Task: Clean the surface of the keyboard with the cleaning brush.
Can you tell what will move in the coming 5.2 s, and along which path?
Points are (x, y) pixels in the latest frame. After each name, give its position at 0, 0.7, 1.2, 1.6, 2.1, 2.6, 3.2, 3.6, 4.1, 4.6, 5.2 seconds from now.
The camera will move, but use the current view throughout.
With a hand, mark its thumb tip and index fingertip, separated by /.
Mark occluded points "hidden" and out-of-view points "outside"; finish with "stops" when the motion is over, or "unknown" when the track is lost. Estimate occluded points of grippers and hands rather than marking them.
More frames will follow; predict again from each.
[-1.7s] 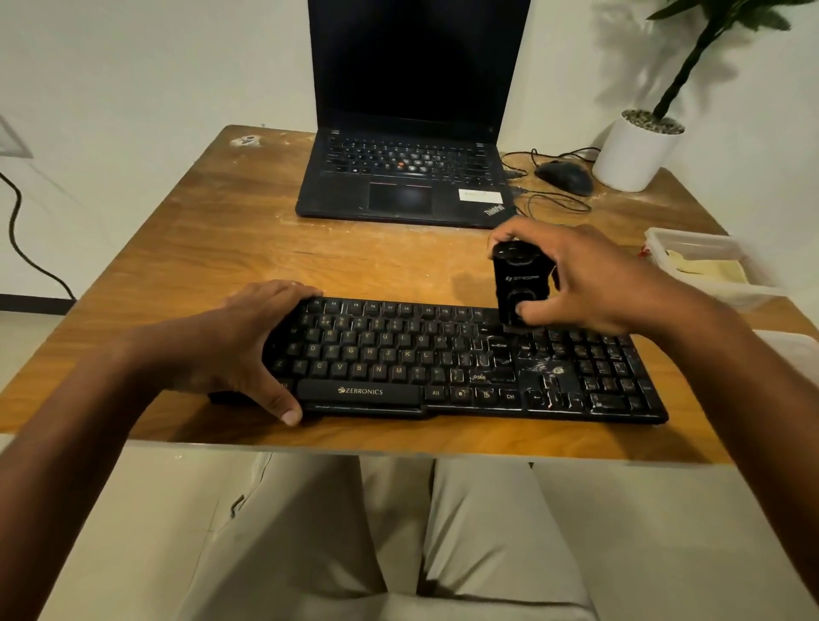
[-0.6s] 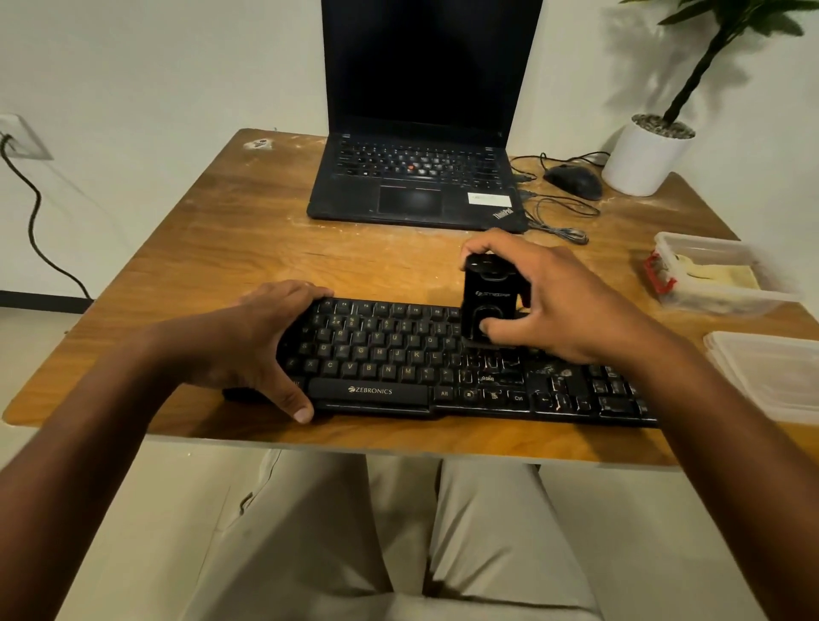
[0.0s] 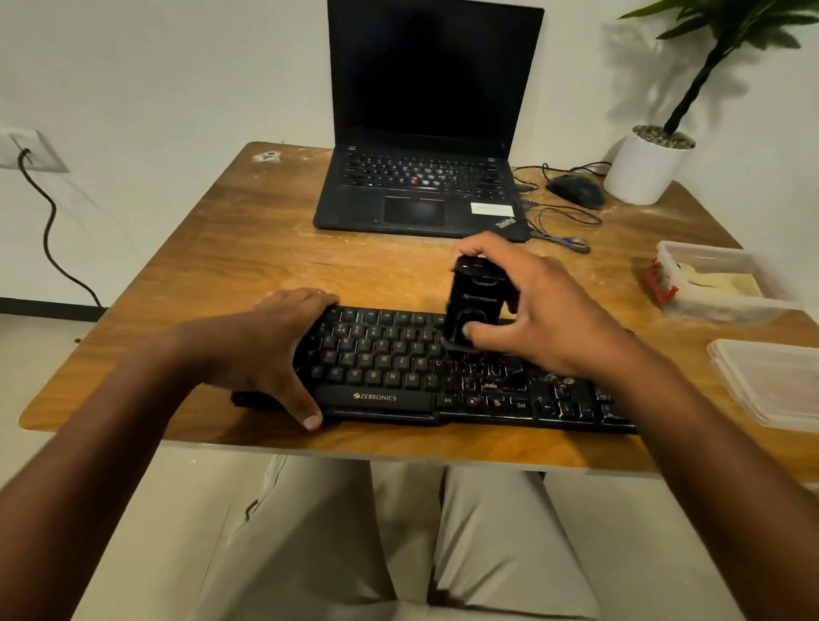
black cleaning brush: (475, 302) (436, 314) (484, 314) (498, 300) (508, 309) (547, 300) (459, 311) (492, 318) (494, 334) (500, 331) (516, 320)
left hand: (320, 426)/(349, 293) (374, 432)/(396, 303) stops
right hand: (465, 331)/(455, 263) (429, 339)/(413, 275) (475, 342)/(463, 274) (484, 330)/(474, 258) (498, 338)/(481, 270) (537, 331)/(519, 264) (448, 340)/(439, 270) (483, 349)/(460, 287) (484, 365)/(455, 305) (490, 359)/(466, 298) (503, 353)/(489, 284)

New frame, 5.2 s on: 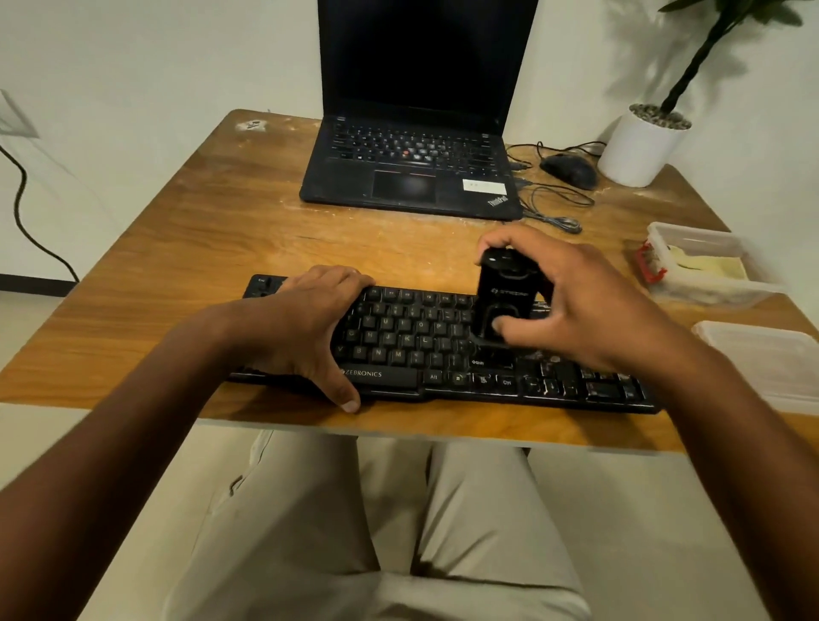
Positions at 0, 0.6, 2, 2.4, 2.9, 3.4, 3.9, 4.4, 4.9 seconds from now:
black cleaning brush: (504, 296) (499, 311) (544, 341) (520, 327) (471, 306) (444, 282) (416, 271) (473, 309) (490, 337)
right hand: (490, 329)/(478, 258) (483, 342)/(472, 272) (525, 371)/(513, 307) (504, 355)/(492, 292) (459, 335)/(447, 272) (433, 311)/(423, 248) (407, 298)/(396, 237) (460, 343)/(444, 279) (477, 371)/(457, 302)

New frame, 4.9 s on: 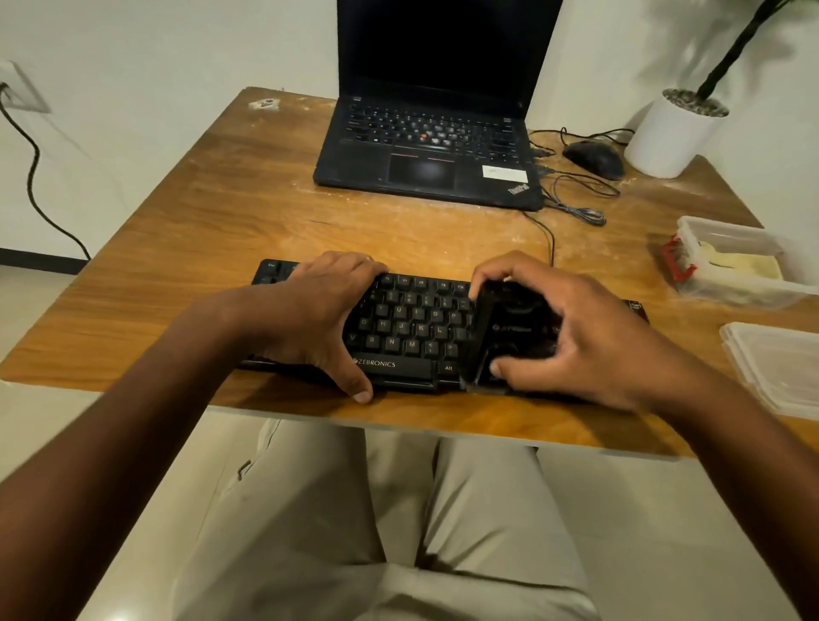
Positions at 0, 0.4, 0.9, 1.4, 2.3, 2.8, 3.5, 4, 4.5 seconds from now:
black cleaning brush: (511, 333) (524, 292) (534, 275) (509, 246) (492, 242) (487, 226) (504, 240) (511, 218) (508, 227)
right hand: (495, 367)/(477, 295) (506, 326)/(507, 257) (518, 304)/(519, 235) (493, 272)/(493, 208) (476, 277)/(480, 203) (468, 258)/(474, 186) (485, 276)/(496, 199) (490, 246)/(506, 176) (488, 259)/(496, 187)

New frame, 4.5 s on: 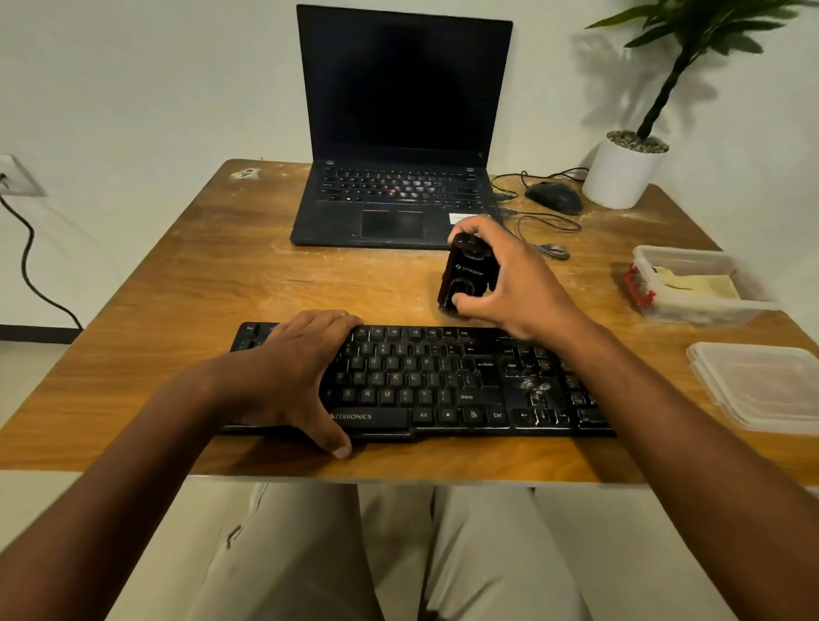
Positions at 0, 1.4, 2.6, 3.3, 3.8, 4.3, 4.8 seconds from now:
black cleaning brush: (468, 274) (583, 291) (538, 289) (533, 291) (547, 294) (546, 282) (557, 296)
left hand: (352, 452)/(372, 313) (448, 454)/(457, 312) stops
right hand: (454, 305)/(452, 240) (553, 306)/(593, 247) (522, 318)/(524, 255) (512, 311)/(535, 249) (533, 326)/(530, 257) (530, 314)/(531, 248) (542, 329)/(539, 266)

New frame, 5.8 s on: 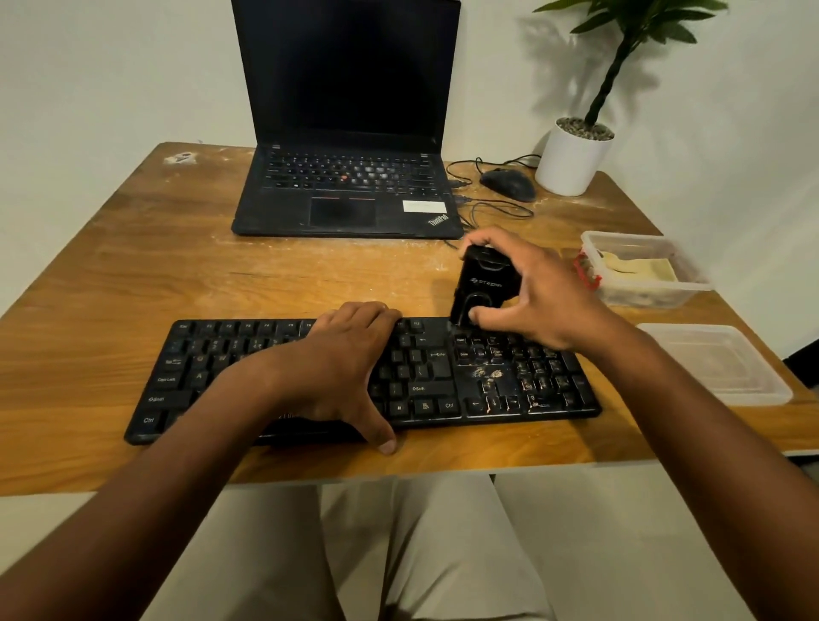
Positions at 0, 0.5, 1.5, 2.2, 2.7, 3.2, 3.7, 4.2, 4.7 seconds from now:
black cleaning brush: (484, 287) (496, 330) (520, 294) (506, 306) (523, 312) (520, 310) (532, 296) (503, 302) (502, 309)
right hand: (476, 315)/(464, 254) (484, 360)/(472, 301) (499, 315)/(521, 250) (478, 317)/(514, 262) (491, 325)/(529, 268) (490, 324)/(516, 291) (495, 312)/(518, 292) (473, 316)/(491, 304) (473, 321)/(491, 315)

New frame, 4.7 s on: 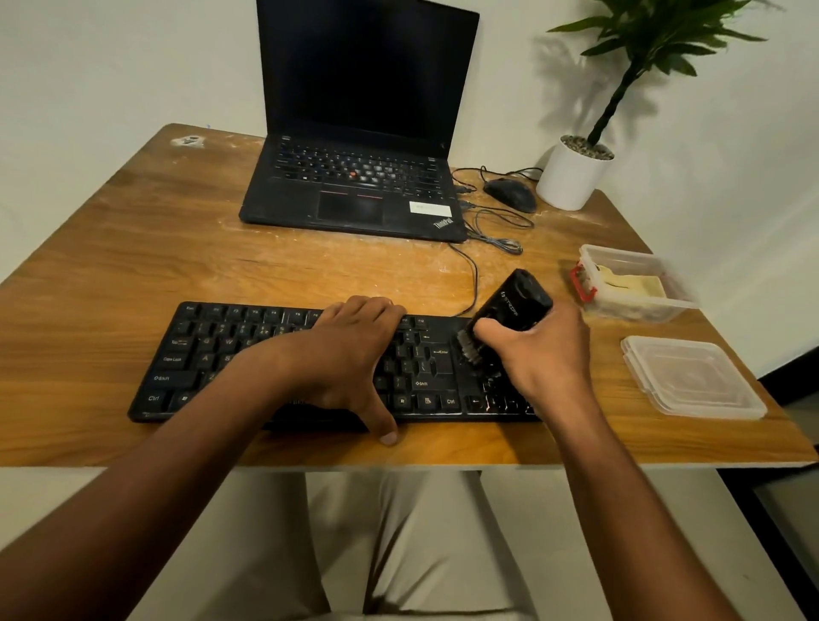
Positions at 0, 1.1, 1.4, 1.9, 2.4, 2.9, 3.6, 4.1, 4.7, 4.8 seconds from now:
black cleaning brush: (507, 312) (541, 363) (520, 362) (523, 386) (539, 366) (541, 351) (557, 371) (545, 367) (523, 329) (507, 332)
right hand: (477, 322)/(495, 317) (519, 398)/(513, 353) (500, 394)/(495, 359) (504, 421)/(495, 382) (516, 399)/(508, 355) (508, 377)/(520, 341) (533, 403)/(536, 365) (525, 401)/(519, 367) (501, 362)/(502, 324) (489, 365)/(490, 332)

